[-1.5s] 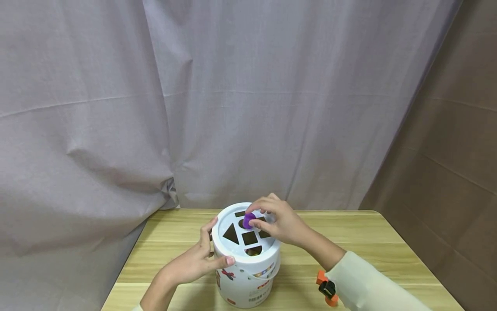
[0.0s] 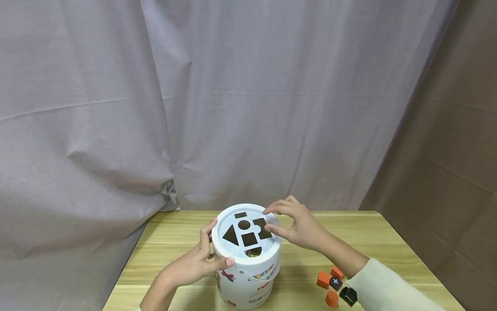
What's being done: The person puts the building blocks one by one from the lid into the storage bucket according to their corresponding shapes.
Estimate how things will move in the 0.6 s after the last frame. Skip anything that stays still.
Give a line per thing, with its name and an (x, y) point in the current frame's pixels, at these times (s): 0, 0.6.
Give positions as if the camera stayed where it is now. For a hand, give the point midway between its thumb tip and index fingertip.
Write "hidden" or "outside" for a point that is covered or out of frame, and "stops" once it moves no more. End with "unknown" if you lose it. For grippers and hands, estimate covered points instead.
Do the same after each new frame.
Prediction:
right hand: (273, 220) (312, 239)

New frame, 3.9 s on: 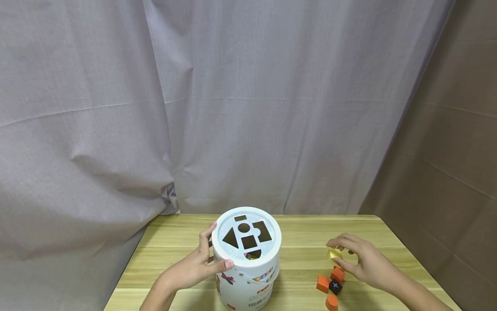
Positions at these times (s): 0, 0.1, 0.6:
yellow cube block: (335, 253) (333, 251) (320, 241)
right hand: (337, 253) (335, 251) (326, 241)

